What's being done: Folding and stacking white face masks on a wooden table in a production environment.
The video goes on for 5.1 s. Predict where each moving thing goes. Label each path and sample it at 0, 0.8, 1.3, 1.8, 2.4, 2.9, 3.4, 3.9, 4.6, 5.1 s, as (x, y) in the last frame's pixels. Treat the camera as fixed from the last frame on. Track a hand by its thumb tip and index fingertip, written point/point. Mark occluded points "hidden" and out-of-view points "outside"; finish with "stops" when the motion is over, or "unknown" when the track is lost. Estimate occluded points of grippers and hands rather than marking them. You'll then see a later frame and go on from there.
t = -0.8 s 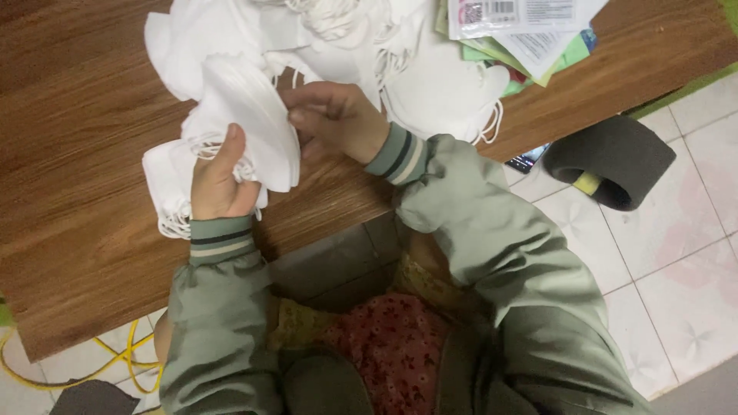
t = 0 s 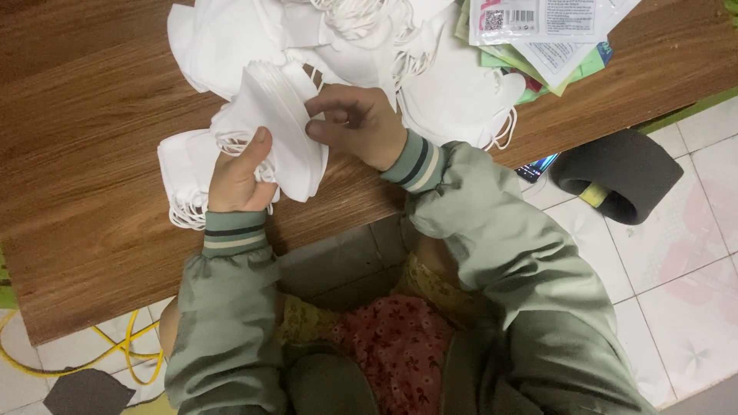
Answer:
right hand: (310, 130)/(304, 107) (309, 116)/(296, 102) (304, 120)/(295, 97) (306, 122)/(290, 104) (307, 119)/(296, 97) (316, 119)/(300, 115) (314, 120)/(302, 112) (313, 116)/(298, 101) (313, 118)/(301, 97) (310, 126)/(302, 65)

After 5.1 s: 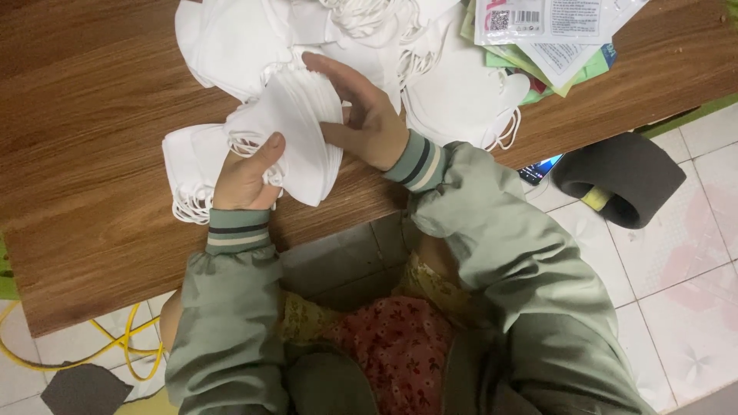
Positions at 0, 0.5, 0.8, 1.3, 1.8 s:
stack of folded white face masks: (287, 133) (287, 134) (288, 135) (289, 136) (297, 145)
left hand: (279, 134)/(282, 105) (280, 133)/(279, 100) (279, 135)/(281, 100) (284, 132)/(285, 97) (301, 147)/(296, 129)
right hand: (317, 124)/(310, 63) (321, 113)/(304, 103) (316, 125)/(301, 91) (317, 117)/(304, 93) (309, 137)/(318, 63)

